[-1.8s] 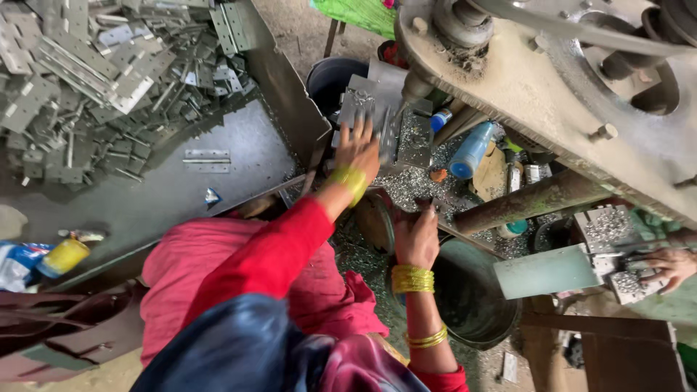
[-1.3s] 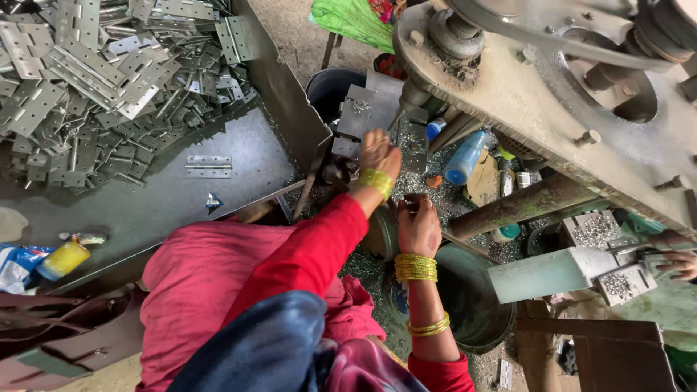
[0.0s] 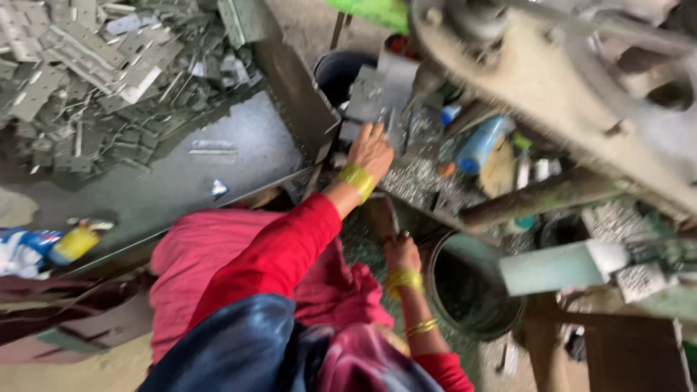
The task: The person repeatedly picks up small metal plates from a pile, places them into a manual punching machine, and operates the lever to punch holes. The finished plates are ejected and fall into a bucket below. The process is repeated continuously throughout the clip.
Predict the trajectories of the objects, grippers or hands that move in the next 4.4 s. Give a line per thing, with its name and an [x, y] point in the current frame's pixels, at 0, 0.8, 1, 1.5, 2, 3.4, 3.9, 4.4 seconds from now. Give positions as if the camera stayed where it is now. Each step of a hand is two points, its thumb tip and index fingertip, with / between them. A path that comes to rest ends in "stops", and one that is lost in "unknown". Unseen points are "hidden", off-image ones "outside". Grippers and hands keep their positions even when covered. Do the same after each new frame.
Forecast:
bent metal machine lever: [392, 218] [394, 223] [397, 215] [396, 206] [398, 213] [395, 216] [395, 202] [399, 202]
steel hinge plate: [388, 122] [389, 109] [394, 109] [395, 98] hidden hidden hidden hidden
steel hinge plate: [212, 151] [212, 151] [212, 151] [212, 151] [212, 151] [392, 102] stops
left hand: [384, 149]/[378, 150] [388, 131]/[388, 120] [385, 136]/[384, 123] [389, 128]/[385, 121] [370, 147]/[376, 130] [390, 129]/[385, 117] [381, 152]/[376, 144] [388, 153]/[388, 136]
right hand: [383, 236]/[394, 238] [387, 235]/[400, 235] [392, 230]/[404, 232] [395, 223]/[409, 226] [396, 233]/[407, 232] [390, 235]/[402, 235] [392, 214]/[409, 208] [390, 217]/[410, 204]

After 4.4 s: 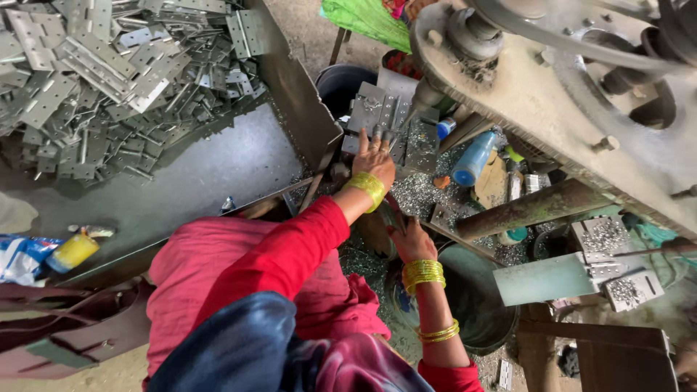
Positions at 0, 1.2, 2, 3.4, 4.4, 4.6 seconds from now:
bent metal machine lever: [396, 213] [390, 234] [395, 218] [408, 200] [395, 214] [390, 233]
steel hinge plate: [393, 115] [399, 100] [399, 96] hidden hidden hidden
steel hinge plate: hidden hidden hidden [400, 134] [387, 128] [388, 124]
left hand: [386, 165]/[386, 150] [389, 153]/[383, 139] [389, 149]/[386, 134] [406, 152]/[403, 151] [385, 158]/[381, 153] [391, 148]/[390, 130]
right hand: [387, 228]/[407, 216] [386, 245]/[395, 246] [394, 235]/[405, 235] [412, 196]/[415, 195] [398, 234]/[408, 236] [382, 252]/[393, 255]

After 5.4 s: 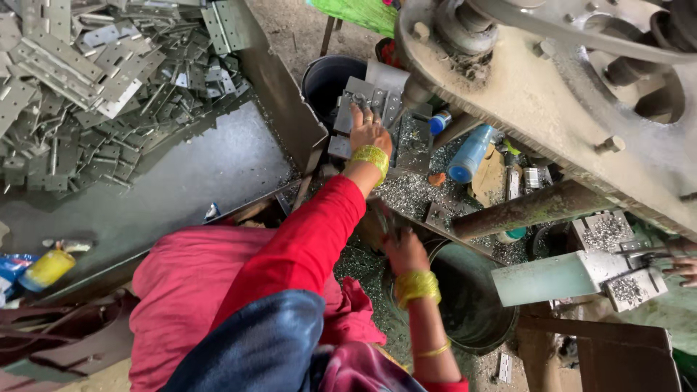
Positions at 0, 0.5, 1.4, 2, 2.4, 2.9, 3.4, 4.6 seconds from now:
bent metal machine lever: [387, 218] [390, 226] [394, 181] [388, 202] [386, 214] [385, 233] [385, 233] [387, 214]
steel hinge plate: hidden hidden [100, 102] [298, 168] [384, 113] [385, 109] [386, 106] [392, 82]
left hand: [382, 139]/[378, 126] [349, 166]/[358, 146] [146, 103]/[143, 99] [297, 159]/[289, 149] [381, 174]/[365, 159] [376, 157]/[371, 155] [376, 168]/[367, 168] [380, 133]/[377, 124]
right hand: [385, 240]/[397, 241] [384, 252]/[393, 249] [416, 186]/[435, 179] [392, 221]/[406, 216] [385, 226]/[405, 213] [379, 245]/[393, 242] [379, 245]/[390, 245] [389, 240]/[400, 246]

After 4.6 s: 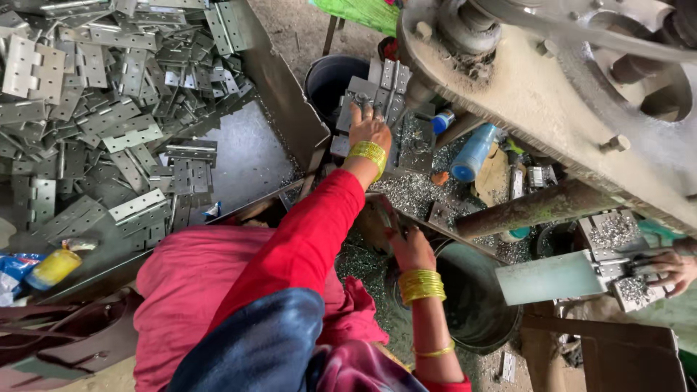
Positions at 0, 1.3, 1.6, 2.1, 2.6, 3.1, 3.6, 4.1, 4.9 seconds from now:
bent metal machine lever: [389, 213] [391, 203] [390, 207] [390, 211] [392, 211] [391, 213] [391, 221] [395, 181] [388, 199]
steel hinge plate: hidden [379, 148] [378, 130] [379, 124] [382, 111] [386, 107] hidden hidden hidden
steel hinge plate: hidden hidden hidden hidden hidden hidden hidden [117, 195] [406, 198]
left hand: [382, 132]/[379, 123] [377, 171]/[373, 161] [384, 153]/[376, 151] [381, 147]/[376, 137] [380, 136]/[378, 131] [383, 135]/[380, 123] [364, 149]/[372, 130] [154, 192]/[147, 186] [397, 186]/[395, 167]
right hand: [391, 240]/[402, 245] [397, 211]/[408, 204] [393, 225]/[408, 221] [394, 232]/[405, 233] [391, 235]/[404, 235] [391, 236]/[400, 235] [388, 246]/[395, 249] [414, 192]/[427, 188] [402, 223]/[402, 224]

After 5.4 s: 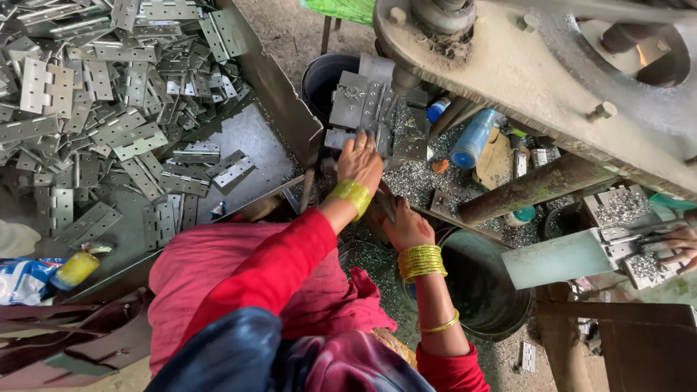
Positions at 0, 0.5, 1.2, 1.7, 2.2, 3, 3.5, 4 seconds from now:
bent metal machine lever: [386, 199] [392, 217] [393, 227] [394, 220] [393, 222] [389, 192] stops
steel hinge plate: [377, 122] [382, 107] [383, 87] [382, 81] [385, 67] [381, 64] [381, 64] hidden
steel hinge plate: hidden hidden hidden hidden hidden [375, 133] [390, 130] [375, 144]
left hand: [373, 160]/[367, 150] [378, 154]/[373, 152] [382, 142]/[375, 130] [373, 145]/[374, 129] [380, 133]/[378, 119] [364, 161]/[371, 144] [389, 142]/[395, 135] [369, 166]/[368, 152]
right hand: [381, 218]/[401, 201] [391, 232]/[403, 230] [390, 235]/[401, 235] [386, 239]/[395, 241] [388, 239]/[398, 239] [402, 194]/[416, 185] [404, 188]/[415, 185] [396, 186]/[411, 179]

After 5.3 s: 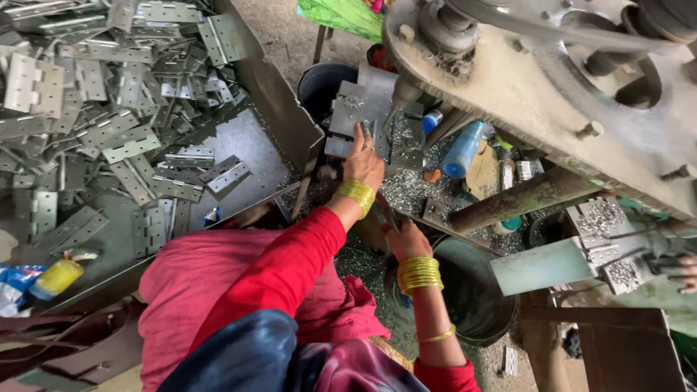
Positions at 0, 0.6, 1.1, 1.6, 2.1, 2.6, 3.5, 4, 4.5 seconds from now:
bent metal machine lever: [388, 213] [386, 226] [383, 234] [383, 231] [384, 233] [389, 198] [391, 196] [386, 202] [384, 203]
steel hinge plate: [372, 135] [375, 121] [373, 126] [375, 116] [375, 107] hidden hidden hidden hidden
steel hinge plate: [149, 231] [149, 231] [149, 231] [149, 231] [149, 231] [149, 231] [140, 226] [373, 146] [370, 150]
left hand: [375, 164]/[364, 164] [377, 152]/[368, 152] [369, 153]/[367, 148] [369, 142]/[368, 133] [379, 138]/[374, 128] [221, 201]/[207, 182] [160, 226]/[144, 212] [368, 160]/[375, 155] [371, 180]/[383, 169]
right hand: [387, 233]/[400, 232] [380, 238]/[393, 239] [377, 247]/[387, 247] [376, 251]/[386, 251] [380, 251]/[391, 251] [406, 213]/[417, 209] [410, 199]/[417, 198] [395, 210]/[400, 208] [391, 209]/[396, 208]

